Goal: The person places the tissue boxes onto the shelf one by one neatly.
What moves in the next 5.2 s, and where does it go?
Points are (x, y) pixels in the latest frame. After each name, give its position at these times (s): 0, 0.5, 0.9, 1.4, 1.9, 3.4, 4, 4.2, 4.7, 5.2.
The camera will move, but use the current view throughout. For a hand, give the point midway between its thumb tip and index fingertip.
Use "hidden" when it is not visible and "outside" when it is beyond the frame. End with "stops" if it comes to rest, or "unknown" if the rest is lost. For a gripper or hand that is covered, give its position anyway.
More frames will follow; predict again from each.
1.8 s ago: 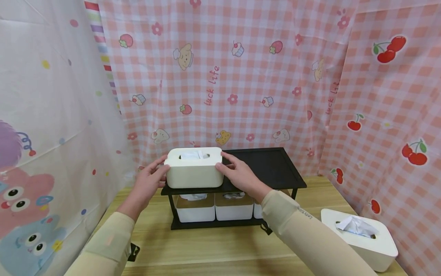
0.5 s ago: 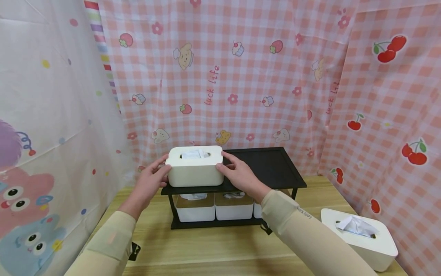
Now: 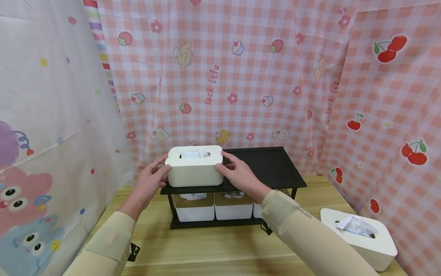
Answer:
left hand: (170, 157) (170, 157) (168, 159) (164, 165) (168, 175) (221, 205) (235, 210) (239, 211) (253, 217) (263, 222)
right hand: (217, 156) (218, 158) (223, 160) (232, 162) (250, 162) (298, 173) (310, 178) (314, 180) (323, 182) (333, 186)

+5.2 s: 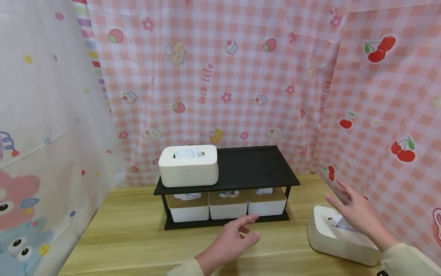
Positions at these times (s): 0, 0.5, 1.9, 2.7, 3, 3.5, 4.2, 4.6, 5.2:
white tissue box: (343, 235) (343, 235) (343, 235) (294, 240) (281, 240) (279, 239) (263, 236) stops
left hand: (258, 221) (266, 225) (275, 231) (264, 227) (252, 228) (246, 230) (231, 227) stops
right hand: (326, 184) (332, 188) (344, 195) (305, 201) (297, 207) (295, 222) (284, 224) (284, 223) (281, 221)

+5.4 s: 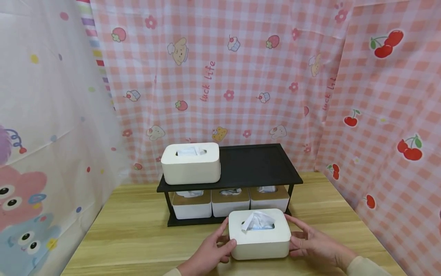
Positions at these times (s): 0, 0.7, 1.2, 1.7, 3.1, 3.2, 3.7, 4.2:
white tissue box: (259, 234) (258, 234) (257, 234) (255, 234) (261, 227) (261, 226) (263, 219) (263, 210)
left hand: (231, 224) (231, 225) (229, 225) (227, 225) (230, 220) (230, 219) (230, 212) (229, 205)
right hand: (283, 220) (281, 221) (280, 221) (279, 220) (286, 214) (286, 213) (289, 206) (291, 200)

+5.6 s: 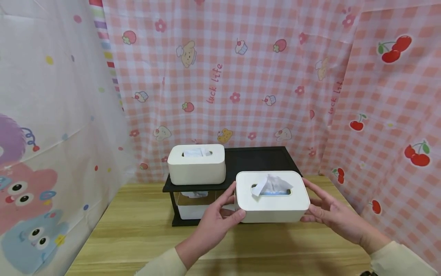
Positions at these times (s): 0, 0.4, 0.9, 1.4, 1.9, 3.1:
white tissue box: (272, 197) (273, 191) (270, 180) (272, 175) (270, 171) hidden
left hand: (238, 192) (241, 184) (240, 180) (245, 177) (245, 175) unknown
right hand: (301, 189) (301, 182) (297, 173) (299, 170) (296, 167) unknown

